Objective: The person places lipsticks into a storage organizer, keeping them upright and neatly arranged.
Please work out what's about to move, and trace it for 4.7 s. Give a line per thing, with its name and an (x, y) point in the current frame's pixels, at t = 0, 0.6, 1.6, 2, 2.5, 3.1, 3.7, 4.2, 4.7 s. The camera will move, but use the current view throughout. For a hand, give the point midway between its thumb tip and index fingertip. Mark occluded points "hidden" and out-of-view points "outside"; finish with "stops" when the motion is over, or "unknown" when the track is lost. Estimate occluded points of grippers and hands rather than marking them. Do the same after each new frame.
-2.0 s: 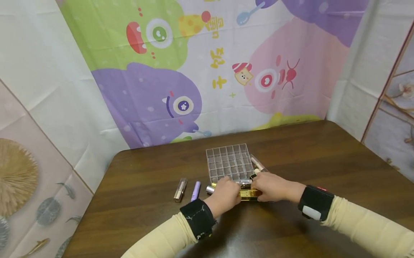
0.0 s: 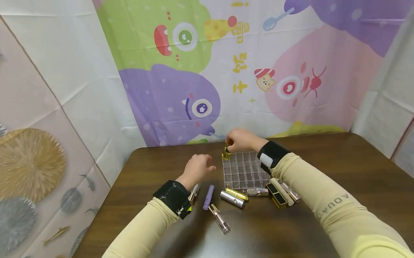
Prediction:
left hand: (211, 163) (212, 168) (213, 169) (214, 170) (207, 170) (216, 177) (224, 193) (222, 196) (222, 188)
right hand: (226, 146) (224, 146) (223, 149) (223, 149) (234, 140) (262, 177) (242, 196) (244, 197) (248, 196)

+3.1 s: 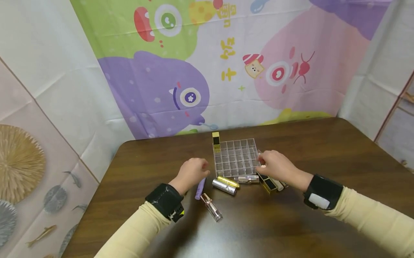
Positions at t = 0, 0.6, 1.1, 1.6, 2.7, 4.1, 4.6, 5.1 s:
silver round lipstick: (224, 187) (224, 187) (225, 187) (219, 182) (225, 139) (225, 142) (224, 142) (224, 138)
left hand: (207, 167) (215, 182) (214, 185) (213, 178) (222, 133) (222, 136) (224, 136) (215, 126)
right hand: (252, 165) (233, 183) (235, 185) (239, 183) (253, 184) (257, 182) (261, 181) (267, 184)

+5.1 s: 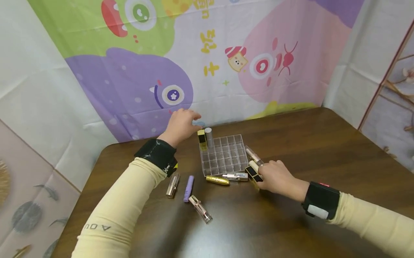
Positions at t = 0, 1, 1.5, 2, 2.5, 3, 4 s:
black square lipstick with gold trim: (254, 177) (251, 176) (241, 159) (219, 156) (215, 149) (215, 153) (209, 146)
left hand: (200, 124) (180, 140) (199, 147) (214, 159) (210, 154) (210, 156) (206, 149)
right hand: (255, 180) (253, 182) (244, 162) (220, 157) (220, 150) (221, 152) (224, 155)

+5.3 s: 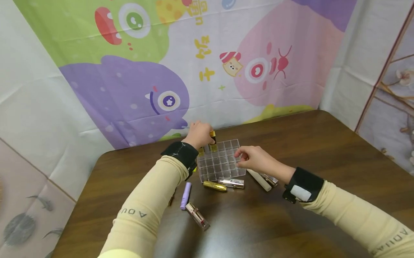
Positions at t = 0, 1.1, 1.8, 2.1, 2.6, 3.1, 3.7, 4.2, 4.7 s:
cream slim lipstick: (260, 180) (257, 178) (256, 173) (249, 159) (236, 147) (221, 137) (218, 138) (218, 142) (219, 144)
left hand: (211, 140) (193, 136) (185, 146) (195, 143) (189, 150) (175, 163) (164, 170) (163, 172) (166, 173)
right hand: (233, 160) (258, 178) (257, 169) (250, 154) (234, 138) (217, 128) (217, 130) (216, 132) (217, 136)

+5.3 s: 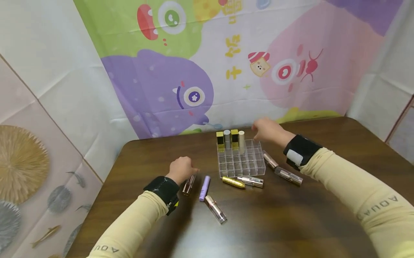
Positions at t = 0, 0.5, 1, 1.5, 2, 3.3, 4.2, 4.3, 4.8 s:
rose-gold lipstick with clear cap: (189, 184) (187, 186) (193, 172) (199, 153) (218, 141) (254, 136) (252, 139) (252, 139) (249, 136)
left hand: (193, 170) (193, 174) (191, 162) (194, 146) (212, 135) (249, 131) (245, 132) (245, 132) (242, 131)
right hand: (250, 134) (262, 136) (263, 140) (269, 144) (274, 146) (299, 155) (297, 157) (297, 157) (295, 160)

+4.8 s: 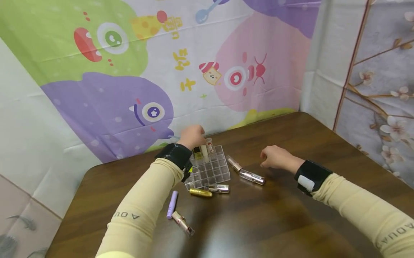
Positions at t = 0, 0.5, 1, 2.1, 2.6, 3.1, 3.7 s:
silver-pink lipstick with clear cap: (252, 177) (252, 177) (249, 177) (208, 160) (187, 165) (184, 168) (181, 162)
left hand: (203, 140) (180, 145) (165, 156) (175, 163) (178, 165) (176, 170) (169, 161)
right hand: (256, 161) (253, 174) (253, 180) (216, 158) (195, 165) (190, 170) (203, 164)

